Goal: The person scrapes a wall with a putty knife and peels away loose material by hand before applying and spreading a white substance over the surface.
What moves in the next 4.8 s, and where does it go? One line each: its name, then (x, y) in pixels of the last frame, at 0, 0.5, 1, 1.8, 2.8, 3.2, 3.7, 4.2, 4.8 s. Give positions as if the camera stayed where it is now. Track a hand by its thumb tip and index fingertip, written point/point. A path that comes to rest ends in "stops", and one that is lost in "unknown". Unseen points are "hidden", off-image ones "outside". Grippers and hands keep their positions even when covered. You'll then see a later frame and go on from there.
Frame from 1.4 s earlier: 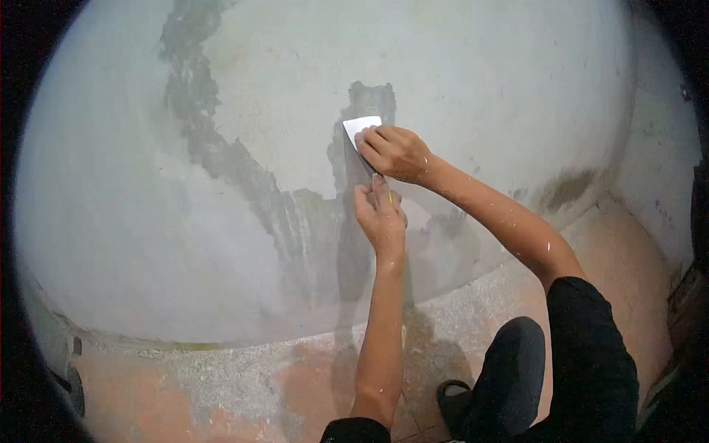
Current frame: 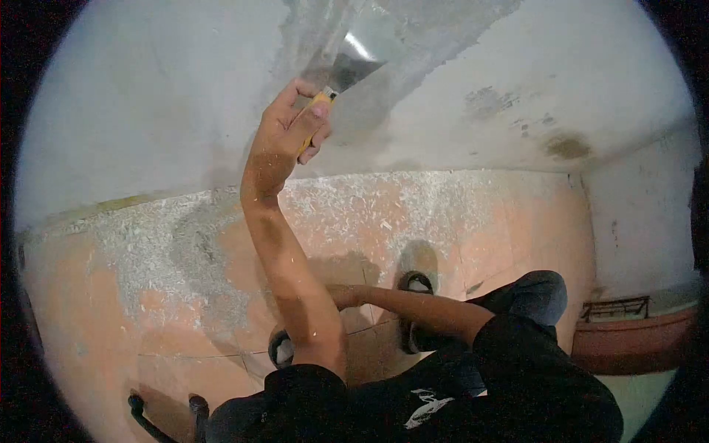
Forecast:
putty knife with yellow handle: (343, 75) (355, 86) (397, 104) (403, 79) (418, 35) (418, 30) (423, 49) (432, 38) (444, 42)
left hand: (329, 100)/(324, 113) (338, 108)/(339, 109) (385, 127)/(384, 130) (386, 108)/(384, 119) (417, 74)/(415, 85) (417, 74)/(413, 79) (425, 82)/(425, 89) (434, 80)/(429, 87) (444, 82)/(442, 88)
right hand: (322, 314)/(315, 313) (385, 244)/(384, 237) (363, 241)/(350, 232) (414, 104)/(403, 79) (419, 43)/(420, 29) (420, 40)/(418, 25) (424, 50)/(423, 36) (432, 44)/(432, 29) (444, 49)/(449, 33)

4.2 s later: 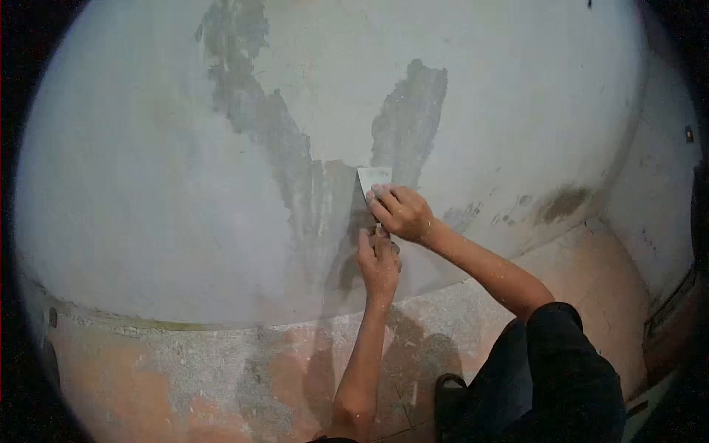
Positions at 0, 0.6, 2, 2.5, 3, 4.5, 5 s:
putty knife with yellow handle: (377, 204) (385, 202) (357, 196) (364, 186) (373, 187) (366, 185) (365, 166)
left hand: (384, 231)/(384, 235) (391, 229)/(394, 232) (366, 224)/(365, 228) (370, 214)/(370, 221) (381, 217)/(382, 223) (376, 212)/(376, 220) (368, 201)/(371, 212)
right hand: (379, 206)/(375, 198) (387, 207)/(386, 196) (357, 205)/(357, 194) (370, 190)/(363, 180) (377, 193)/(377, 184) (369, 186)/(363, 175) (369, 166)/(365, 158)

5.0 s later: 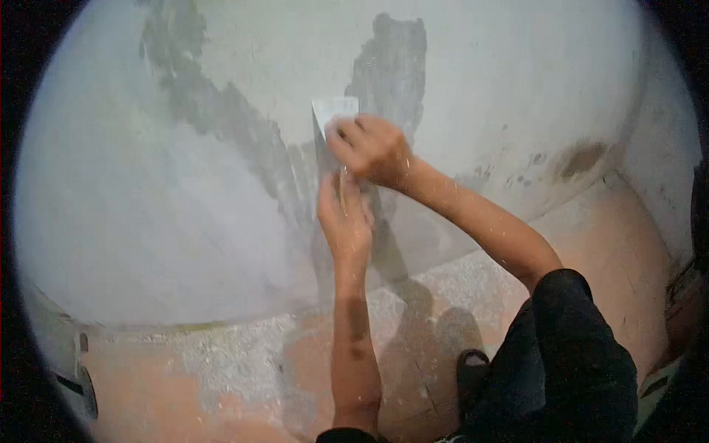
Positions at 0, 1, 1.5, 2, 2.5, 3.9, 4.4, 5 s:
putty knife with yellow handle: (341, 144) (320, 196) (303, 173) (304, 170) (298, 159) (277, 195) (274, 197) (276, 164)
left hand: (350, 183)/(357, 193) (329, 219)/(335, 230) (314, 206)/(322, 212) (317, 198)/(324, 202) (305, 185)/(316, 196) (267, 218)/(273, 224) (265, 212)/(270, 221) (266, 186)/(270, 204)
right hand: (347, 143)/(339, 135) (319, 194)/(313, 186) (309, 179)/(304, 171) (312, 165)/(304, 157) (307, 157)/(299, 150) (282, 174)/(274, 204) (284, 177)/(275, 211) (292, 139)/(280, 178)

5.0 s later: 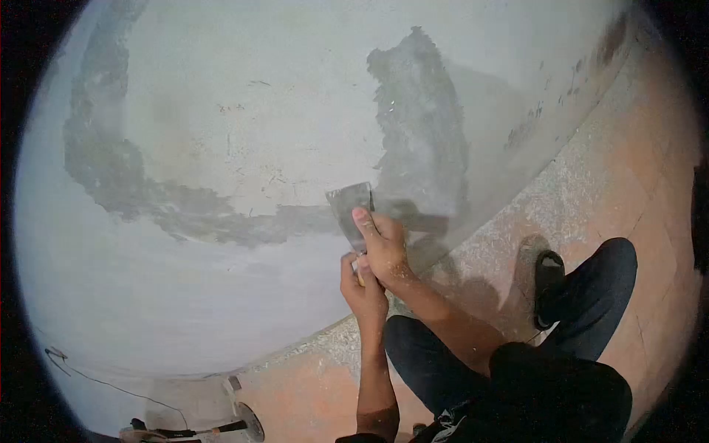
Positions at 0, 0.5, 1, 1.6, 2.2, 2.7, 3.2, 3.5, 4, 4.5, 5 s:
putty knife with yellow handle: (357, 230) (350, 244) (343, 245) (338, 241) (335, 240) (334, 236) (327, 242) (329, 249) (319, 255) (300, 258) (291, 249)
left hand: (361, 256)/(368, 258) (356, 270)/(365, 273) (346, 269)/(358, 269) (343, 271)/(356, 270) (340, 266)/(349, 265) (340, 265)/(353, 264) (334, 270)/(348, 267) (335, 274)/(351, 271) (325, 281)/(341, 277) (308, 285)/(325, 284) (297, 278)/(317, 276)
right hand: (359, 208)/(367, 241) (351, 223)/(363, 253) (334, 222)/(353, 250) (335, 217)/(352, 251) (329, 214)/(346, 246) (331, 211)/(349, 245) (317, 217)/(340, 246) (309, 220)/(336, 248) (305, 233)/(335, 261) (288, 234)/(318, 266) (284, 222)/(305, 256)

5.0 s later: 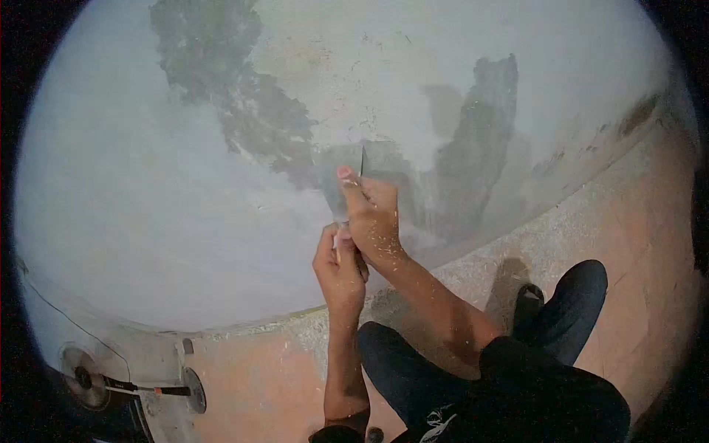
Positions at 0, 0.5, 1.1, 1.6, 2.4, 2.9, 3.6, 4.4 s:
putty knife with yellow handle: (341, 199) (342, 196) (336, 204) (329, 200) (319, 199) (336, 196) (469, 277) (483, 306)
left hand: (341, 229)/(357, 234) (341, 226)/(357, 235) (338, 237)/(354, 249) (329, 233)/(348, 246) (316, 230)/(337, 244) (338, 228)/(356, 244) (395, 245)/(373, 235) (441, 127)/(423, 85)
right hand: (345, 171)/(352, 211) (344, 169)/(355, 210) (341, 176)/(345, 218) (334, 171)/(342, 216) (326, 166)/(330, 211) (347, 161)/(351, 208) (465, 277)/(469, 277) (482, 310)/(483, 305)

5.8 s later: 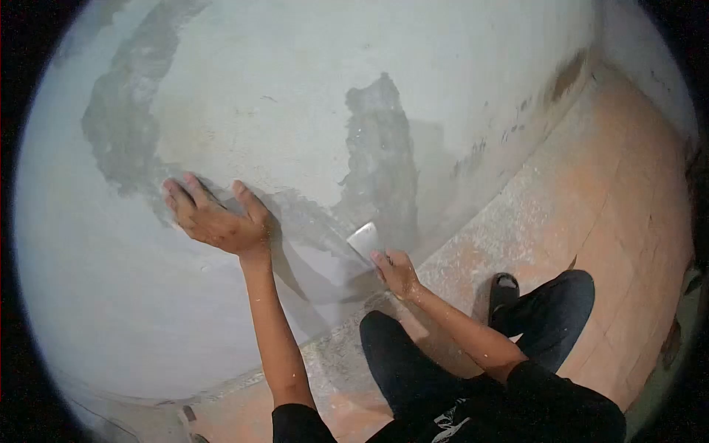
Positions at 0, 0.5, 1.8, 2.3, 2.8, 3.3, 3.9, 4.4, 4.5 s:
putty knife with yellow handle: (374, 254) (354, 238) (372, 244) (381, 234) (366, 241) (356, 245) (358, 245) (365, 246) (363, 242)
left hand: (235, 180)/(188, 170) (239, 183)/(191, 175) (359, 242)/(342, 233) (367, 220)/(368, 237) (346, 223)/(356, 229) (342, 222)/(352, 227) (340, 223)/(354, 241) (348, 220)/(358, 239) (347, 218)/(359, 236)
right hand: (373, 253)/(379, 269) (352, 230)/(354, 253) (383, 272)/(375, 264) (393, 253)/(391, 253) (379, 265)/(377, 257) (370, 269)/(368, 261) stops

